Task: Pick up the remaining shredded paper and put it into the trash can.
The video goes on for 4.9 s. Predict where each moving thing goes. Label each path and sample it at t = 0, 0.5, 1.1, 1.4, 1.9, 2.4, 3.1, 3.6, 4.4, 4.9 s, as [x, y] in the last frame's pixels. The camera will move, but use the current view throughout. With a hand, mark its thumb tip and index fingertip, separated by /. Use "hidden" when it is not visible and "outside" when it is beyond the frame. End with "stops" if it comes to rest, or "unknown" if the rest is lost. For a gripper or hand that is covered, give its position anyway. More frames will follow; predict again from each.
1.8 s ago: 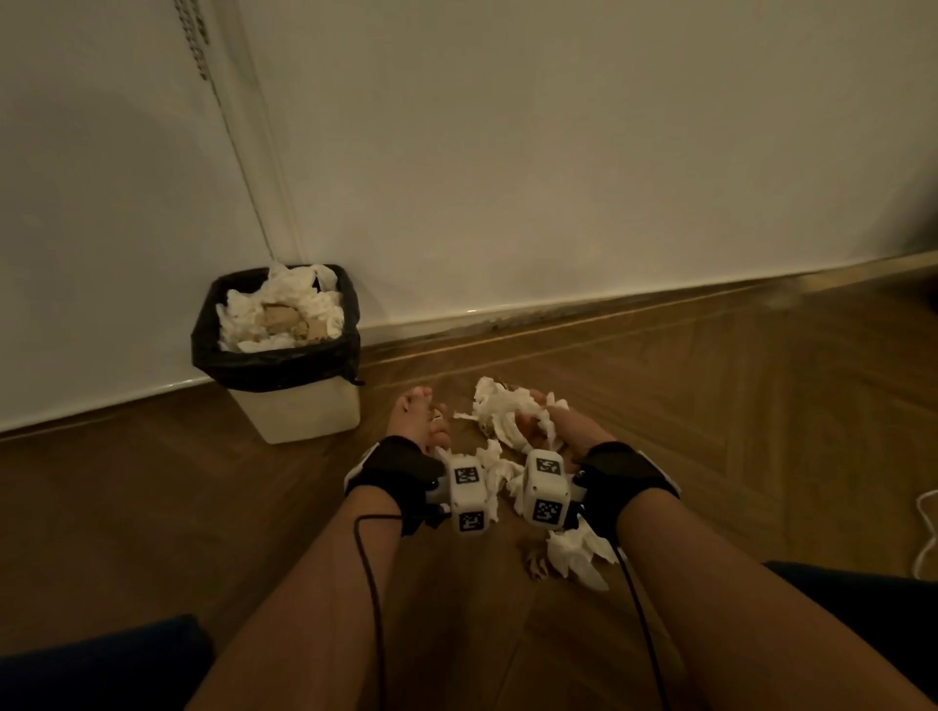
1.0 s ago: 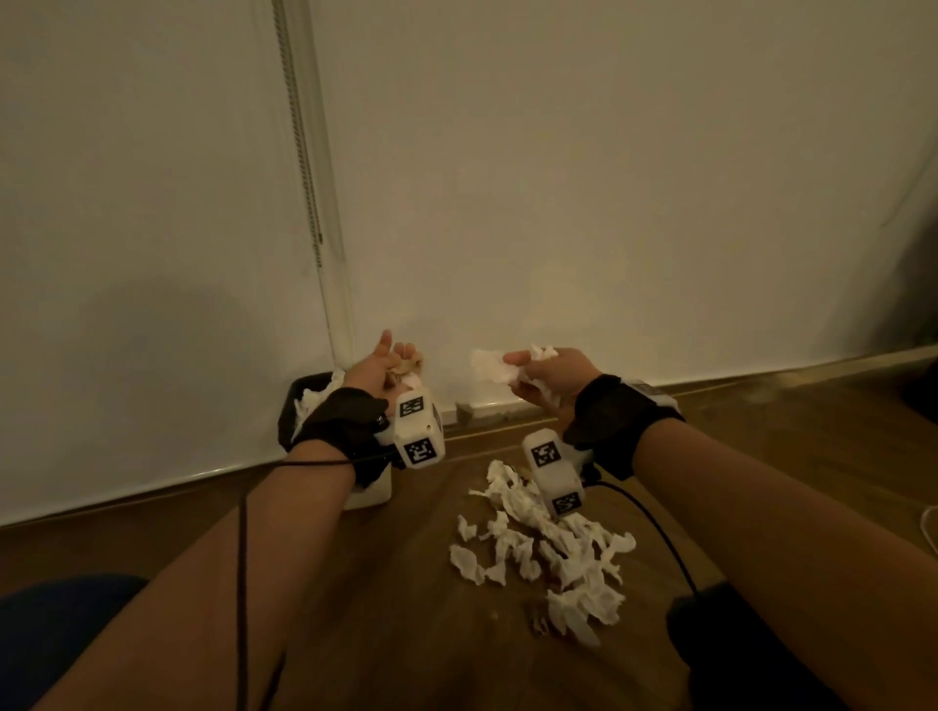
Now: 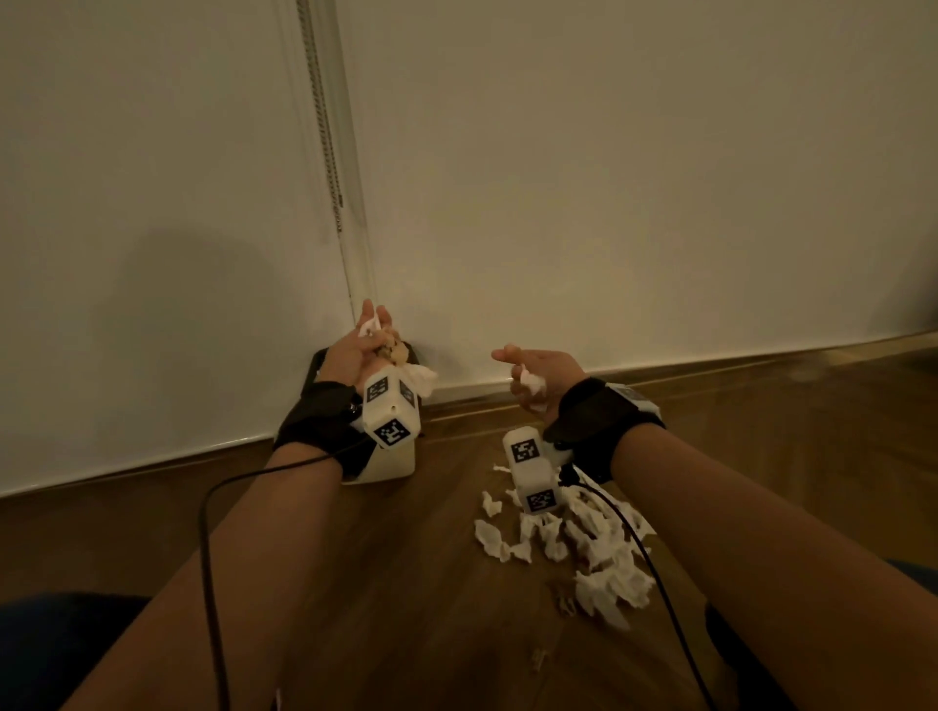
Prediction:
brown and white paper scraps: [396, 353] [347, 376] [357, 395] hidden hidden hidden hidden hidden hidden hidden
white tissue wad: [532, 384] [402, 374] [373, 380] hidden hidden hidden hidden hidden hidden hidden
white tissue scrap: [491, 541] [491, 541] [491, 541] [491, 541] [491, 541] [491, 532] [506, 556] [485, 484] [382, 389] hidden
brown paper shred: [566, 598] [566, 598] [566, 598] [566, 598] [566, 598] [566, 598] [555, 590] [551, 509] [424, 387] hidden
left hand: [397, 338]/[376, 302] [337, 353]/[331, 341] [357, 394]/[360, 391] [360, 404]/[361, 405] [409, 418]/[405, 391] [513, 553]/[516, 536] [507, 550]/[510, 543] [484, 489]/[493, 480] [391, 386]/[385, 390] [369, 389]/[363, 404]
right hand: [511, 346]/[492, 357] [409, 371]/[412, 364] [379, 397]/[381, 399] [382, 428]/[370, 412] [471, 438]/[450, 431] [557, 572]/[552, 567] [556, 587]/[547, 580] [557, 513]/[554, 498] [426, 391]/[426, 377] [381, 407]/[377, 391]

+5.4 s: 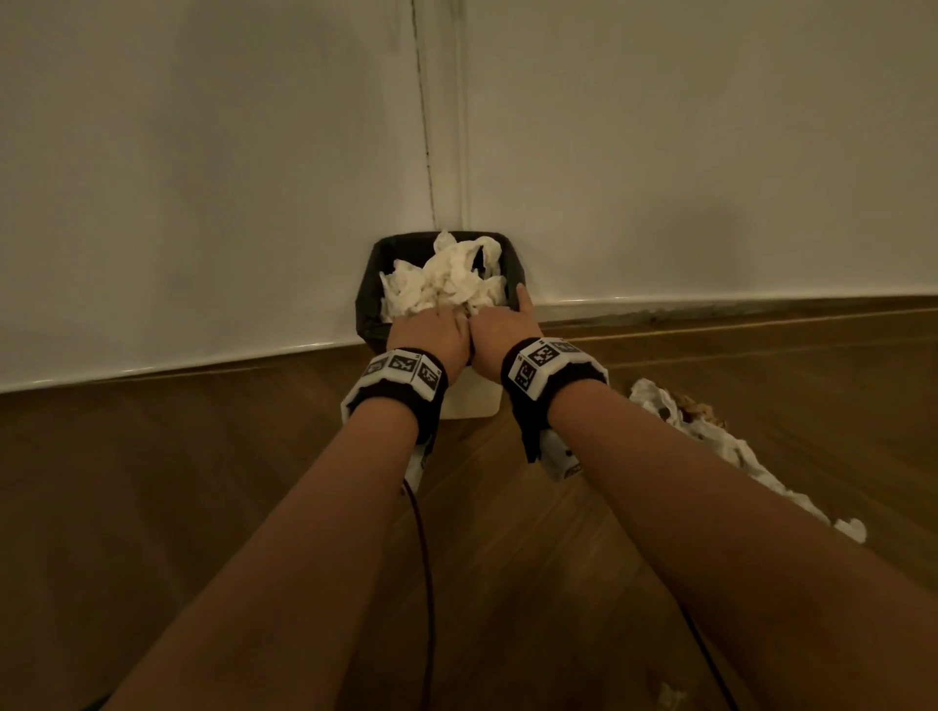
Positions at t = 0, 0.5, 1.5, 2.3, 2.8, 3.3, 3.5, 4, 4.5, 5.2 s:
tiny white tissue scrap: hidden hidden [604, 472] [597, 520] [591, 513] hidden hidden hidden hidden hidden
small crumpled white tissue: hidden hidden [649, 481] [639, 525] [633, 525] [638, 488] [612, 512] [557, 480] [565, 468] [579, 383]
twisted white tissue scrap: hidden hidden hidden [521, 469] [521, 469] [521, 469] [521, 469] [484, 473] [495, 480] [527, 375]
left hand: [460, 319]/[448, 321] [478, 334]/[469, 299] [603, 495]/[612, 482] [597, 518]/[601, 504] [580, 519]/[588, 503] [537, 471]/[552, 449] [492, 463]/[510, 420] [489, 489]/[477, 471] [457, 499]/[464, 469] [507, 351]/[508, 353]
right hand: [463, 343]/[468, 337] [498, 338]/[489, 298] [633, 511]/[624, 488] [631, 554]/[618, 513] [644, 524]/[639, 524] [649, 481]/[637, 493] [614, 482]/[593, 467] [548, 460]/[544, 463] [569, 465]/[560, 449] [580, 361]/[568, 370]

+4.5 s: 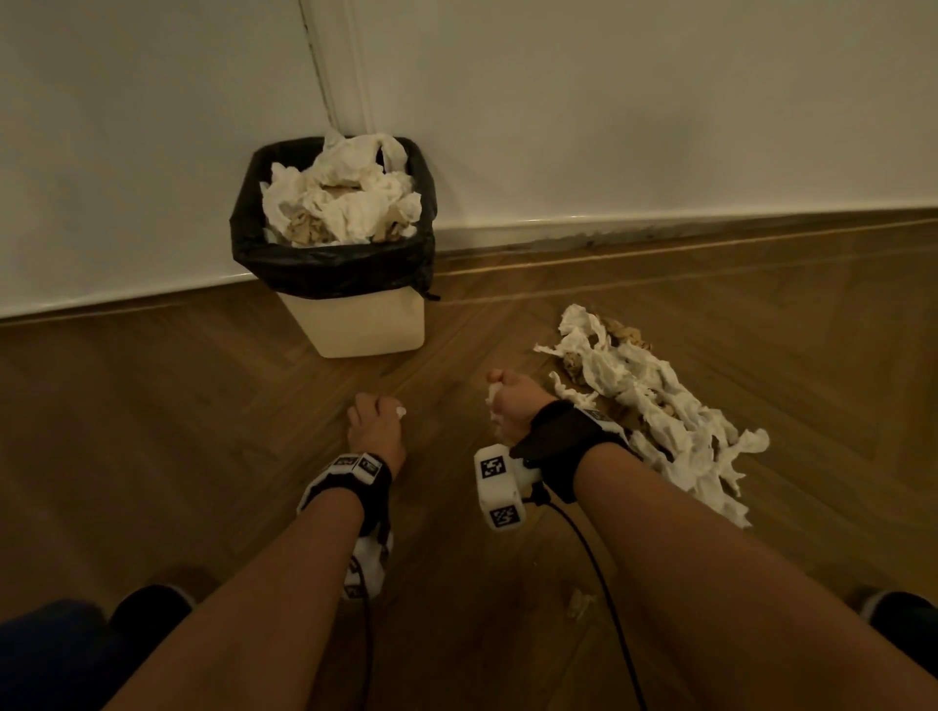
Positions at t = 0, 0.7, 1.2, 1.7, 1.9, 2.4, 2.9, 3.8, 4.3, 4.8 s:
small crumpled white tissue: [494, 399] [496, 308] [369, 203] [347, 232] hidden hidden hidden hidden hidden hidden
twisted white tissue scrap: [396, 412] [346, 265] [128, 161] [217, 202] hidden hidden hidden hidden hidden hidden
tiny brown paper scrap: [579, 603] [579, 603] [579, 603] [579, 603] [579, 603] [579, 603] [579, 603] [525, 499] [513, 504] hidden
large white tissue piece: [703, 463] [703, 463] [703, 463] [703, 463] [703, 463] [703, 463] [703, 463] [703, 463] [617, 548] [618, 451]
left hand: [383, 437]/[391, 406] [410, 271]/[416, 275] [287, 218]/[295, 179] [320, 218]/[327, 224] [331, 230]/[326, 260] [393, 301]/[390, 281] [566, 566]/[569, 548] [549, 501]/[526, 507] [515, 501]/[525, 509] [560, 444]/[555, 432]
right hand: [495, 395]/[486, 379] [495, 281]/[479, 290] [372, 218]/[362, 193] [337, 246]/[371, 262] [363, 267]/[369, 251] [443, 296]/[416, 240] [629, 455]/[605, 448] [621, 541]/[610, 529] [618, 477]/[621, 507] [682, 430]/[681, 456]

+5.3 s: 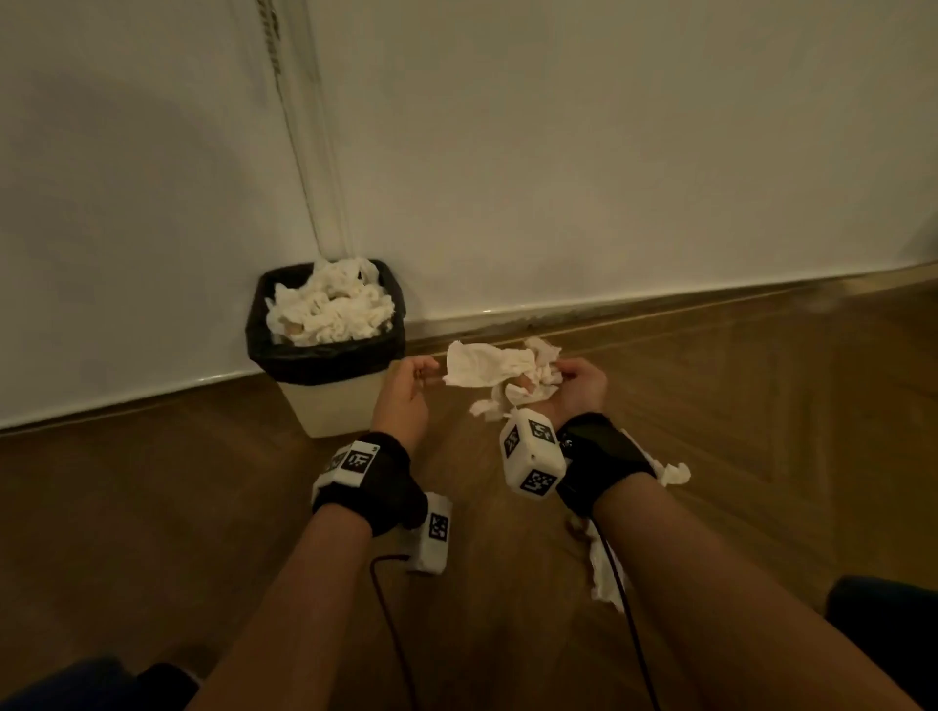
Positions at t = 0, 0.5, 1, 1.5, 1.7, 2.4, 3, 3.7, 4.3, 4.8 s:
large white tissue piece: [503, 371] [356, 272] [334, 291] [325, 312] hidden hidden hidden hidden hidden hidden
long white tissue piece: [605, 572] [605, 572] [605, 572] [605, 572] [605, 572] [605, 572] [605, 572] [601, 523] [592, 498] [576, 522]
left hand: [414, 385]/[435, 366] [298, 293]/[301, 290] [298, 325]/[309, 320] [325, 348]/[320, 338] [319, 337]/[314, 329] [335, 337]/[326, 319] [555, 518]/[551, 475] [585, 549]/[591, 531] [565, 504]/[565, 514] [559, 487]/[561, 492]
right hand: [549, 365]/[534, 354] [402, 272]/[381, 256] [357, 291]/[348, 277] [322, 346]/[332, 350] [326, 387]/[334, 357] [354, 363]/[331, 324] [598, 471]/[588, 446] [642, 512]/[627, 494] [676, 519]/[656, 506] [659, 520]/[641, 496]

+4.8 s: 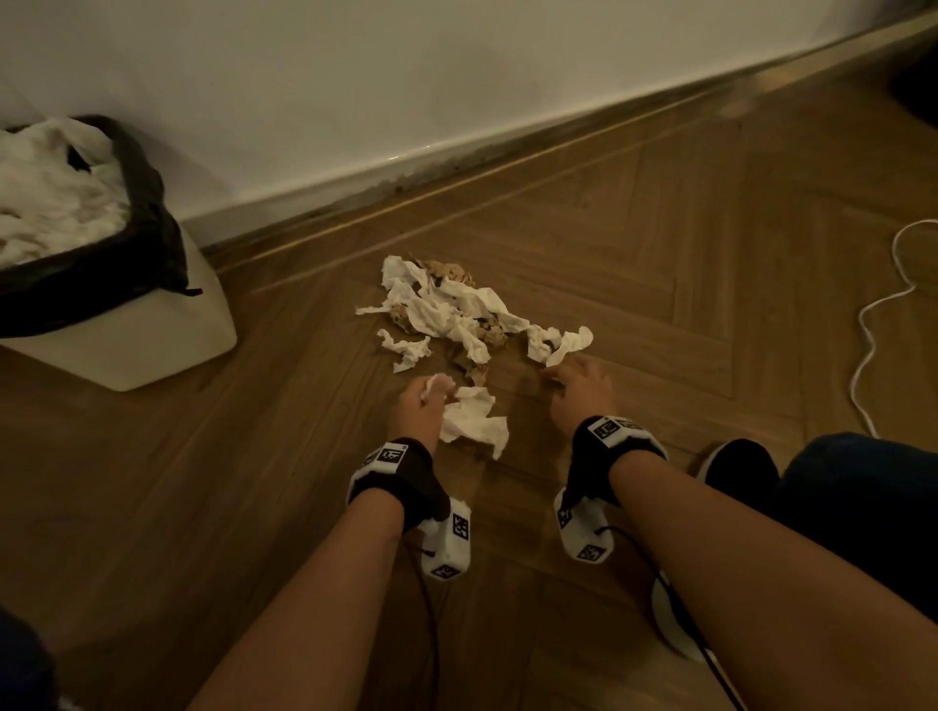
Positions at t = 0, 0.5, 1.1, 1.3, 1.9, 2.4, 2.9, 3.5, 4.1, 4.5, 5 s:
long white tissue piece: [469, 416] [458, 394] [410, 330] [373, 282] outside hidden hidden outside outside hidden hidden
curled white tissue scrap: [573, 343] [561, 359] [544, 340] [509, 290] [437, 107] outside [214, 15] [182, 159] [103, 177] [119, 194] [126, 196]
left hand: [446, 382]/[451, 387] [439, 395]/[439, 372] [402, 329]/[407, 327] [375, 259]/[395, 256] unknown
right hand: [562, 392]/[543, 370] [556, 379]/[555, 373] [556, 313]/[544, 313] [516, 240]/[528, 256] outside outside outside [136, 122]/[101, 122] [42, 226]/[41, 201] [77, 294]/[38, 225] [82, 285]/[68, 250]

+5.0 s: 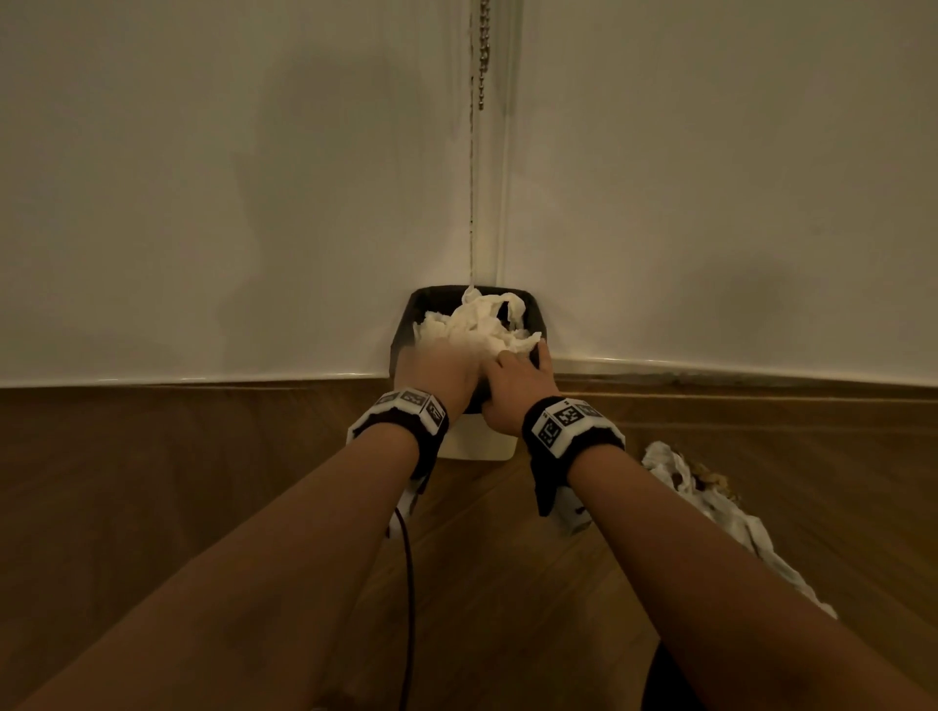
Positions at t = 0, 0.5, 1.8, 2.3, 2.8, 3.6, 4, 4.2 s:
curled white tissue scrap: [520, 344] [537, 333] [537, 333] [537, 333] [537, 333] [537, 333] hidden hidden
small white tissue shred: hidden hidden [681, 532] [677, 554] [682, 522] [645, 397] [493, 307] [452, 277]
brown and white paper clump: hidden hidden hidden [755, 549] [740, 521] [710, 396] [579, 322] [544, 302]
left hand: [473, 359]/[464, 354] [535, 361]/[525, 327] [667, 566]/[666, 549] [654, 554]/[645, 533] [655, 521]/[655, 510] [615, 394]/[625, 382] [486, 307]/[487, 290] [449, 278]/[450, 265]
right hand: [482, 396]/[479, 368] [550, 378]/[536, 344] [730, 551]/[722, 533] [725, 600]/[700, 559] [745, 523]/[731, 515] [740, 374]/[718, 377] [599, 299]/[589, 307] [557, 273]/[536, 285]

